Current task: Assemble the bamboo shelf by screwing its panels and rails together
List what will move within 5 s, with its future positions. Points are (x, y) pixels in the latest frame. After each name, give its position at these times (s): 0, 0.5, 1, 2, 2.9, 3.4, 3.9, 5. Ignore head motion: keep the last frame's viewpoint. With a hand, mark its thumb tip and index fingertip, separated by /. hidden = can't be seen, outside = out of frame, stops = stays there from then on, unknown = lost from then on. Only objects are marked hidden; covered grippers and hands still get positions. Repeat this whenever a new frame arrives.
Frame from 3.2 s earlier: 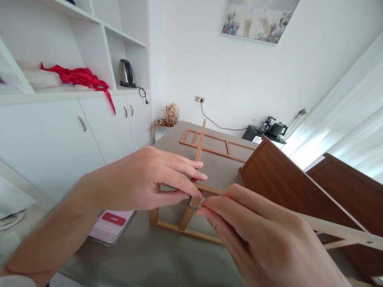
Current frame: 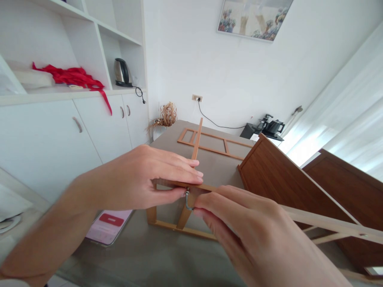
metal hex key: (189, 206) (187, 206) (188, 201) (186, 206) (187, 204) (187, 204) (188, 206) (176, 206)
left hand: (179, 189)/(204, 182) (178, 190)/(180, 193) (178, 190)/(184, 193) (178, 191)/(184, 194) (179, 189)/(186, 192) (181, 190)/(186, 193) (180, 190)/(186, 193) (180, 188)/(196, 180)
right hand: (210, 214)/(204, 226) (206, 215)/(205, 235) (208, 214)/(202, 230) (204, 217)/(204, 236) (197, 216)/(199, 224) (199, 214)/(203, 228) (203, 212)/(202, 225) (187, 207)/(193, 221)

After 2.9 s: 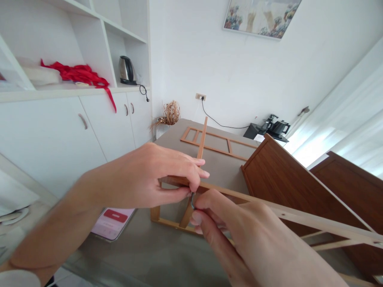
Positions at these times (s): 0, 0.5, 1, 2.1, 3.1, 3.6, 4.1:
metal hex key: (193, 204) (193, 204) (194, 206) (182, 205) (174, 202) (169, 199) (178, 190)
left hand: (185, 189)/(193, 192) (187, 189)/(192, 193) (186, 189)/(193, 192) (186, 188)/(202, 180) (185, 187)/(204, 176) (185, 187)/(202, 179) (189, 193)/(202, 181)
right hand: (204, 216)/(205, 225) (206, 215)/(209, 228) (210, 213)/(208, 226) (193, 207)/(200, 222) (188, 198)/(193, 218) (184, 199)/(189, 217) (193, 198)/(196, 212)

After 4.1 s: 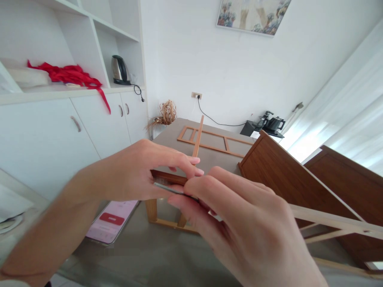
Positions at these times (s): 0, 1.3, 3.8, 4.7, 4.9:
metal hex key: (170, 190) (202, 199) (185, 198) (191, 200) (192, 202)
left hand: (184, 192)/(196, 180) (179, 191)/(191, 183) (182, 191)/(187, 187) stops
right hand: (185, 197)/(189, 211) (211, 208)/(211, 213) (202, 205)/(189, 208) (196, 207)/(188, 206) (199, 207)/(190, 208)

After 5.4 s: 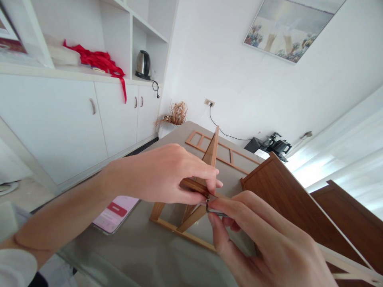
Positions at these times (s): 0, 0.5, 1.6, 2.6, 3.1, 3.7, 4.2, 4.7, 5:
metal hex key: (214, 213) (215, 213) (213, 213) (215, 218) (207, 209) (207, 208) (206, 210) (201, 226) (209, 219)
right hand: (221, 222)/(213, 217) (220, 220)/(215, 222) (218, 221)/(212, 227) (218, 222)/(212, 226) (213, 222)/(215, 243) (215, 223)/(216, 240) (213, 224)/(222, 249) (209, 240)/(222, 269) (223, 230)/(228, 254)

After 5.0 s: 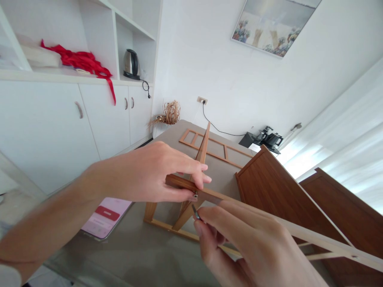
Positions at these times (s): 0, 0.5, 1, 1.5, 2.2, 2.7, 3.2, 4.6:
metal hex key: (196, 214) (197, 210) (194, 207) (197, 206) (202, 209) (194, 205) (196, 205) (197, 205)
right hand: (210, 223)/(214, 246) (213, 219)/(207, 229) (212, 215)/(202, 223) (213, 214)/(205, 222) (212, 209)/(208, 215) (205, 216)/(213, 242) (207, 214)/(211, 239) (207, 216)/(211, 237)

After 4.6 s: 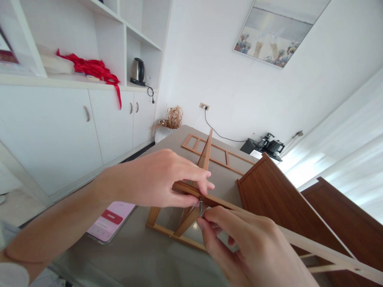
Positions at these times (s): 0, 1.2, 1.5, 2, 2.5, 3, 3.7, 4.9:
metal hex key: (201, 211) (190, 230) (208, 213) (201, 215) (205, 213) (200, 215) (200, 216) hidden
right hand: (211, 222)/(215, 243) (201, 240)/(207, 258) (217, 229)/(214, 239) (216, 227)/(212, 234) (217, 225)/(210, 228) (216, 228)/(207, 231) (220, 229)/(204, 223) unknown

